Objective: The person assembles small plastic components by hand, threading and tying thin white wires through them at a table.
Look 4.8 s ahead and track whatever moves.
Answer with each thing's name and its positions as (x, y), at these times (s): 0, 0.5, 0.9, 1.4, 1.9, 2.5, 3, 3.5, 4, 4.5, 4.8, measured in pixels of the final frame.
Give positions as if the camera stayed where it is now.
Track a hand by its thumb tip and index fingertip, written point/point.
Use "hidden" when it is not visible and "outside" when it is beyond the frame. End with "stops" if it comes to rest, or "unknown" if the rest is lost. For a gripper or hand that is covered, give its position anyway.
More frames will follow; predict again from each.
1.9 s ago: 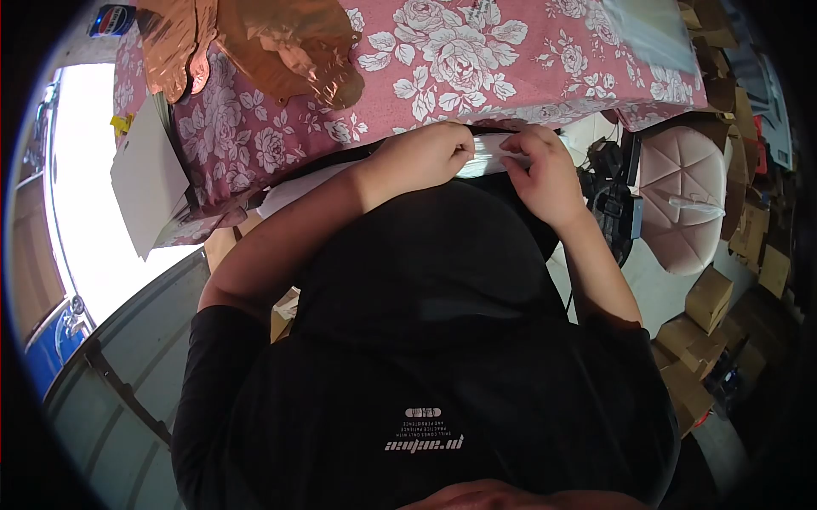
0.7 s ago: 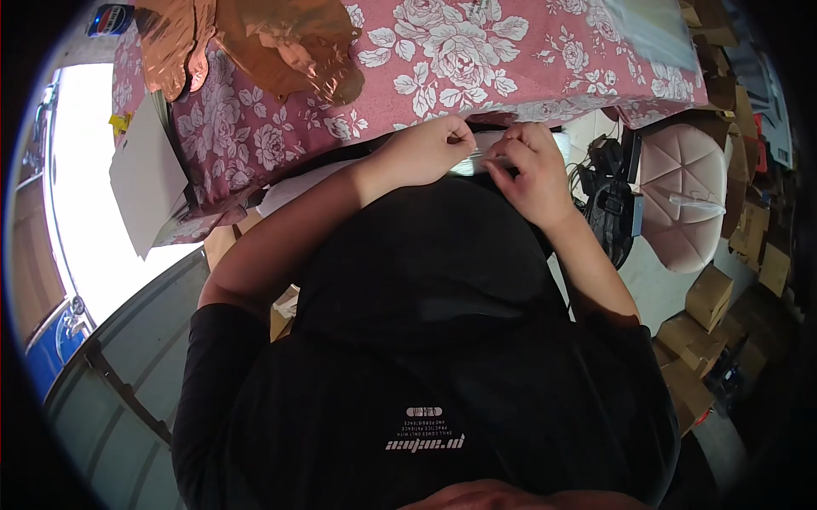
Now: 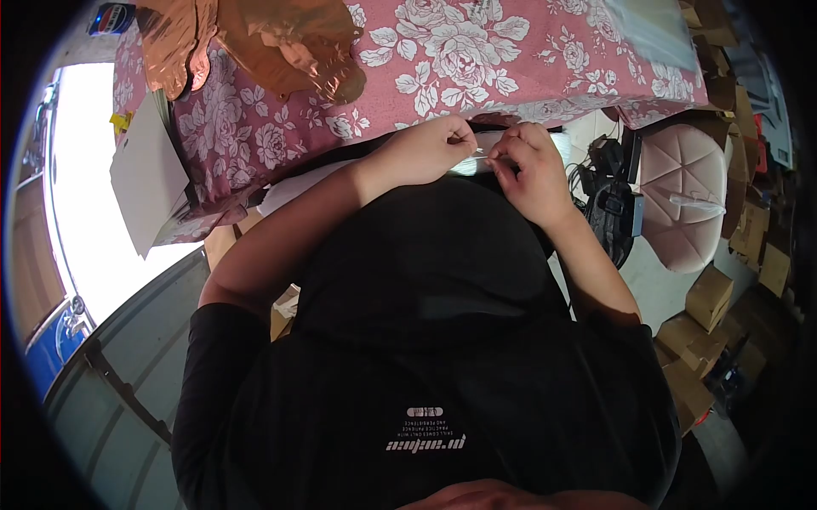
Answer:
thin white string: (485, 157) (485, 157) (493, 159) (476, 164) (443, 198) (412, 205) (381, 282) (417, 284) (378, 162) (450, 153) (473, 154)
left hand: (471, 150)/(470, 150) (472, 155)/(475, 149) (482, 161)/(482, 150) (446, 168)/(443, 167) (439, 265)/(440, 146) (220, 205)/(206, 191) (276, 300)/(321, 304) (432, 344)/(407, 244) (295, 162)/(262, 119) (405, 145)/(407, 151) (418, 158)/(418, 154)
right hand: (498, 162)/(500, 154) (497, 161)/(501, 151) (500, 161)/(508, 152) (501, 180)/(505, 169) (470, 217)/(466, 208) (536, 221)/(536, 214) (498, 283)/(504, 272) (470, 305)/(473, 297) (502, 181)/(494, 189) (492, 157)/(475, 165) (517, 184)/(476, 186)

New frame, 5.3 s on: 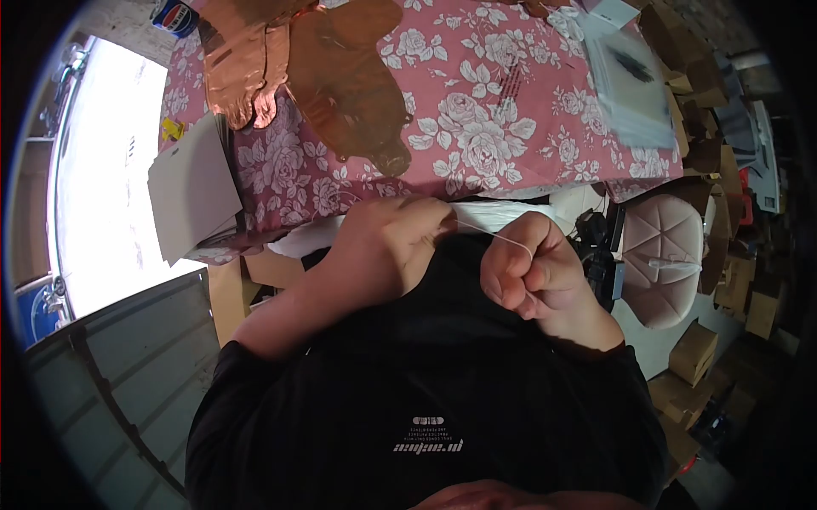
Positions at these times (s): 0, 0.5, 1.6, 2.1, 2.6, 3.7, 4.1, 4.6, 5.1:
thin white string: (500, 237) (459, 231) (489, 214) (445, 235) (467, 289) (478, 268) (470, 270) (537, 232) (515, 196)
left hand: (436, 231)/(442, 225) (440, 253)/(442, 245) (442, 249)/(445, 245) (431, 243)/(430, 237) (433, 227)/(432, 220) (442, 252)/(440, 241) (447, 250)/(445, 239) (461, 251)/(450, 239) (456, 255)/(444, 246)
right hand: (539, 274)/(519, 272) (465, 244)/(458, 238) (481, 229)/(465, 223) (469, 250)/(452, 253) (464, 315)/(447, 314) (470, 291)/(455, 293) (457, 278)/(460, 290) (540, 263)/(525, 256) (496, 207)/(492, 197)

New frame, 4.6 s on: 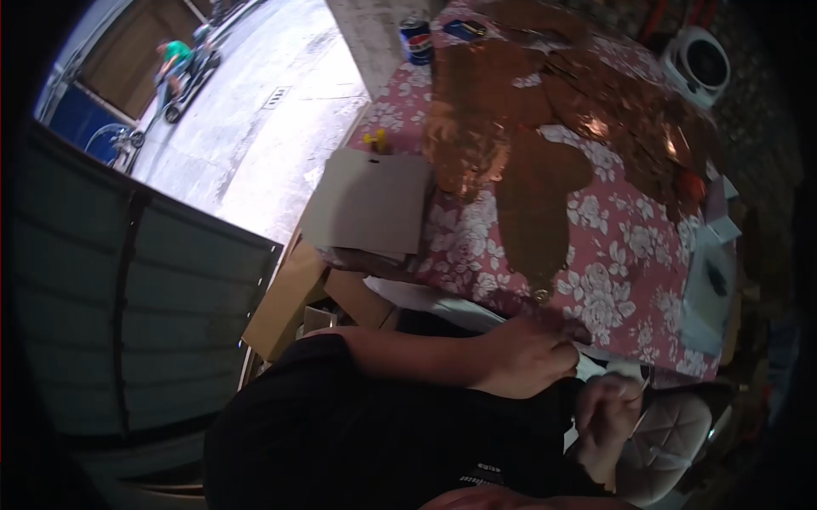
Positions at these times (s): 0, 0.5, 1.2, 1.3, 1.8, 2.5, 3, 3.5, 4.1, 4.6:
thin white string: (614, 381) (612, 354) (621, 382) (604, 345) (548, 389) (565, 359) (563, 398) (608, 375) (564, 365) (590, 360)
left hand: (560, 374)/(559, 364) (559, 375)/(558, 367) (562, 375)/(561, 371) (563, 372)/(560, 367) (561, 360)/(564, 350) (572, 350)/(571, 345) (573, 361)/(568, 353) (565, 371)/(565, 362) (561, 364)/(561, 355) (572, 362)/(571, 357)
right hand: (609, 399)/(601, 392) (598, 357)/(597, 349) (597, 394)/(592, 385) (605, 352)/(598, 338) (544, 398)/(540, 392) (561, 369)/(553, 364) (559, 404)/(549, 398) (598, 386)/(592, 374) (561, 371)/(555, 367) (587, 372)/(575, 357)

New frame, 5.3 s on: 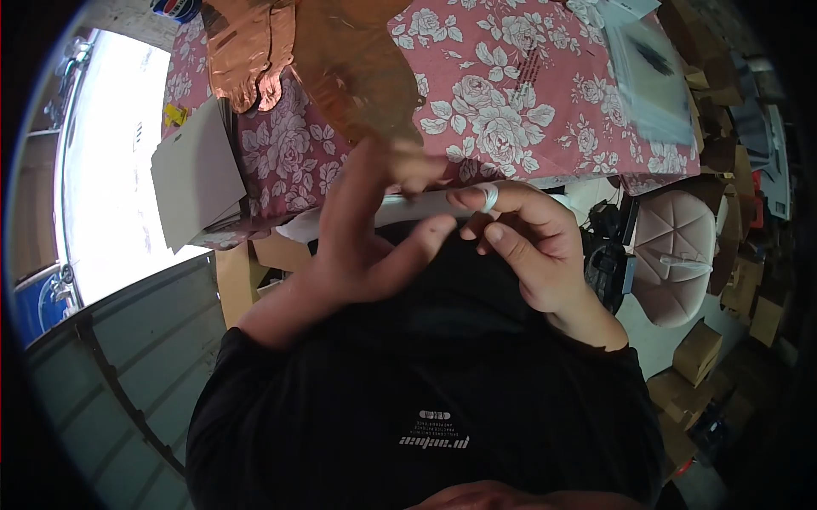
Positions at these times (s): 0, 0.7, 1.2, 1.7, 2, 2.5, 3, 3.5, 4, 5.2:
thin white string: (489, 198) (470, 253) (521, 217) outside hidden hidden hidden hidden hidden hidden
thin white string: hidden hidden hidden hidden hidden hidden hidden hidden (507, 220) (463, 237)
left hand: (445, 218)/(435, 172) (467, 277)/(463, 250) (511, 242)/(505, 221) outside (642, 36)/(615, 12) (471, 239)/(474, 222) (484, 215)/(483, 211) (490, 208)/(485, 205) (475, 232)/(479, 198) (370, 224)/(394, 220)
right hand: (492, 225)/(468, 191) (475, 271)/(479, 266) (576, 213)/(579, 202) (540, 237)/(546, 241) (551, 236)/(557, 240) (536, 209)/(540, 207) (539, 215)/(543, 211) (534, 215)/(536, 207) (531, 229)/(535, 226) (523, 258)/(520, 242)

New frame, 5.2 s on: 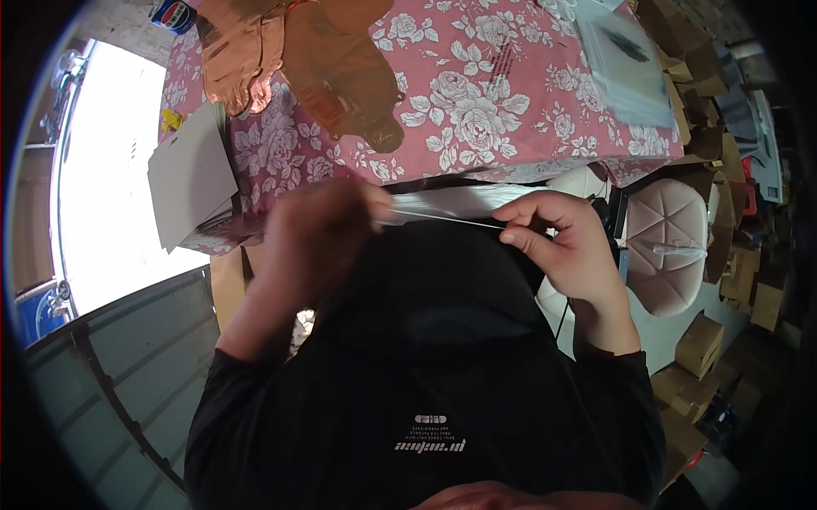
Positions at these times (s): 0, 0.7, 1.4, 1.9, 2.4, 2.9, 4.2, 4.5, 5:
thin white string: (444, 218) (449, 225) (469, 205) (456, 198) (493, 214) (495, 233) (516, 190) (522, 211) (476, 183)
left hand: (354, 209)/(376, 203) (397, 228)/(404, 221) (439, 203)/(441, 211) (406, 162)/(403, 166) (398, 167)/(403, 167) (443, 278)/(444, 271) (461, 237)/(457, 234) (460, 245)/(454, 232) (454, 239)/(449, 232)
right hand: (505, 237)/(502, 221) (493, 246)/(489, 238) (489, 216)/(480, 211) (501, 239)/(489, 241) (556, 280)/(539, 276) (571, 190)/(564, 160) (510, 197)/(496, 193) (505, 237)/(486, 232) (493, 191)/(481, 187)

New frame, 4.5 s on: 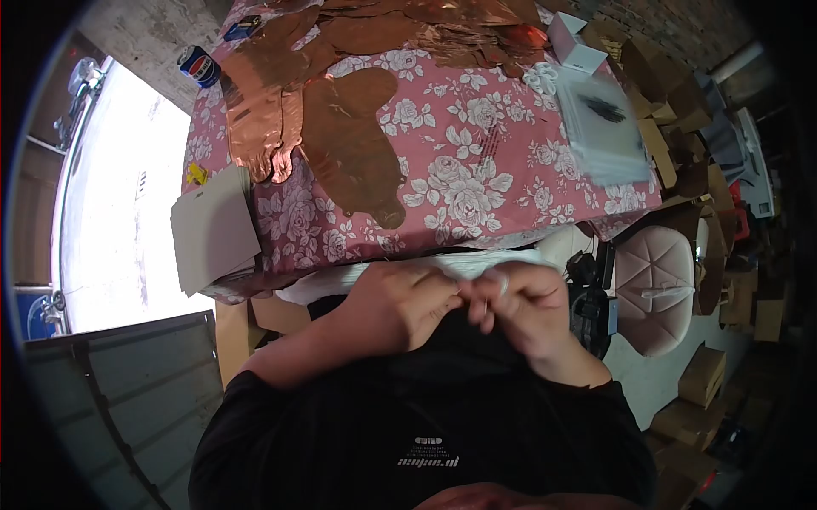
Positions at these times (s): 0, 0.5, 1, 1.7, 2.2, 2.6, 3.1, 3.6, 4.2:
thin white string: (499, 279) (463, 257) (448, 330) (448, 326) (520, 268) (505, 249) (456, 293) (475, 316) (460, 273)
left hand: (451, 307)/(446, 297) (445, 303)/(441, 297) (438, 293)/(433, 283) (439, 290)/(434, 286) (446, 295)/(442, 290) (451, 293)/(444, 290) (452, 284)/(444, 277) (448, 282)/(447, 273) (455, 273)/(449, 270)
right hand: (485, 300)/(469, 297) (478, 263)/(468, 259) (453, 337)/(440, 337) (454, 334)/(437, 335) (512, 281)/(495, 276) (491, 262)/(483, 252) (463, 300)/(456, 298) (475, 334)/(456, 324) (470, 271)/(454, 267)

